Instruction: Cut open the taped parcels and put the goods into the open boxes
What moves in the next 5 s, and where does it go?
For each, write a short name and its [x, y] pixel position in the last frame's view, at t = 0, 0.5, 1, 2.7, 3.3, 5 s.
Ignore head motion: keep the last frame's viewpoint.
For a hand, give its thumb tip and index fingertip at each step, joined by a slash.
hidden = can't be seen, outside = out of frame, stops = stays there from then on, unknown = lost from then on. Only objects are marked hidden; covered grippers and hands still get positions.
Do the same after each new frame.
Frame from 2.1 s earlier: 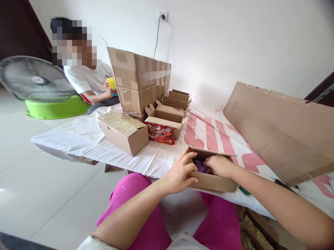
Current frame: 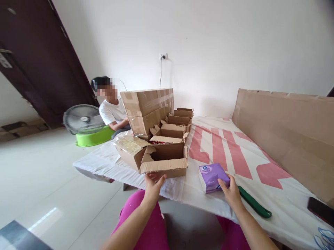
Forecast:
open cardboard box: [164, 161] [168, 152] [174, 135] [173, 132] stops
purple tissue pack: [213, 178] [213, 180] [213, 180] [167, 144] stops
small taped cardboard parcel: [130, 149] [130, 149] [130, 149] hidden [206, 174] [205, 168]
green utility knife: [254, 202] [254, 202] [254, 202] [254, 202] [254, 202] [243, 165]
left hand: [163, 173]/[154, 172] [171, 160]/[157, 157] [180, 138]/[178, 136] unknown
right hand: [219, 179]/[223, 175] [219, 180]/[223, 176] [218, 180]/[222, 176] [213, 185]/[212, 185] [228, 181]/[225, 179] [250, 169]/[243, 163]

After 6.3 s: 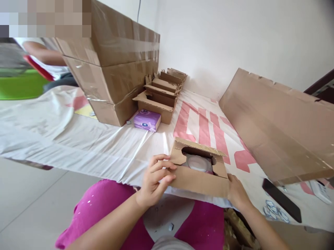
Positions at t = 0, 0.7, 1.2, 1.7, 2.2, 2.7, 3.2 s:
small blue-edged white label: hidden [169, 154] [168, 154] [199, 215] [203, 217] [203, 221] [267, 206]
left hand: [171, 177]/[176, 180] [161, 158]/[161, 149] [164, 156]/[166, 156] [187, 211]/[192, 218] [193, 214]/[199, 219] [198, 222]/[203, 225] [190, 208]/[199, 209]
right hand: [222, 182]/[219, 175] [206, 185]/[214, 176] [205, 184]/[212, 176] [214, 226]/[201, 221] [216, 212]/[208, 222] [205, 223]/[204, 230] [268, 206]/[269, 211]

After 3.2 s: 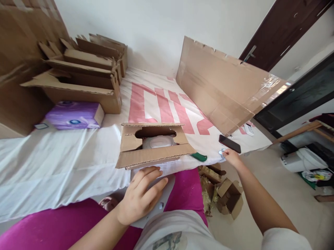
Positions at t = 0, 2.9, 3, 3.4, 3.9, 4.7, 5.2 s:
small taped cardboard parcel: [154, 146] [155, 144] [155, 144] [155, 145] [154, 147] [110, 126] [112, 115]
pink wet wipes pack: [158, 142] [158, 142] [158, 142] [158, 142] [150, 146] [206, 105] [159, 155]
left hand: [159, 184]/[166, 181] [129, 160]/[118, 141] [133, 160]/[124, 145] [134, 161]/[129, 158] [135, 165]/[129, 158] [87, 150]/[67, 150] [78, 150]/[61, 150]

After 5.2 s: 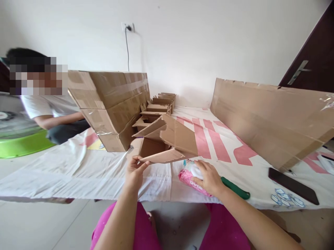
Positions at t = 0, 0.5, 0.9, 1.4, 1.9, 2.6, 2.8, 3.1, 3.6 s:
small taped cardboard parcel: [167, 141] [171, 151] [140, 153] [136, 154] [139, 149] stops
pink wet wipes pack: [194, 178] [191, 182] [194, 178] [194, 178] [194, 178] [195, 141] [195, 141] [190, 163] [144, 180]
left hand: [148, 162]/[141, 161] [145, 165]/[143, 165] [127, 164]/[122, 159] [117, 161]/[102, 156] [145, 162]/[140, 161] [189, 143]/[186, 138] [190, 143]/[186, 137] [188, 171]/[181, 165] [141, 191]/[132, 179]
right hand: [192, 177]/[193, 162] [197, 177]/[196, 165] [195, 178]/[196, 164] [195, 178]/[197, 164] [196, 180]/[203, 163] [201, 143]/[202, 133] [201, 144]/[201, 134] [196, 168]/[202, 156] [161, 192]/[158, 170]

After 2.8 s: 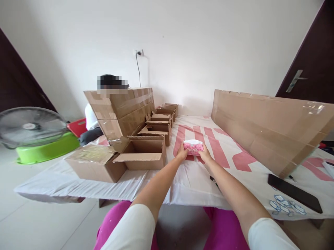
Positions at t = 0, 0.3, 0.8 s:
pink wet wipes pack: [193, 147] [188, 168] [145, 182]
left hand: [189, 149]/[185, 143] [186, 174]/[179, 169] [142, 192]/[135, 180]
right hand: [199, 150]/[199, 141] [194, 173]/[200, 161] [161, 194]/[159, 174]

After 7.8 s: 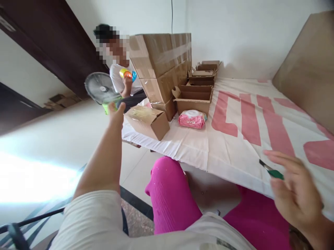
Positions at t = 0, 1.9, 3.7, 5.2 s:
small taped cardboard parcel: [148, 122] [245, 149] [252, 159] [250, 153]
green utility knife: [274, 173] [240, 129] hidden hidden
left hand: [128, 101]/[120, 103] [216, 143]/[213, 138] [224, 164]/[231, 167] [218, 150]/[217, 140]
right hand: [263, 170]/[261, 154] [246, 131]/[233, 127] [309, 170]/[298, 160] [259, 170]/[262, 158]

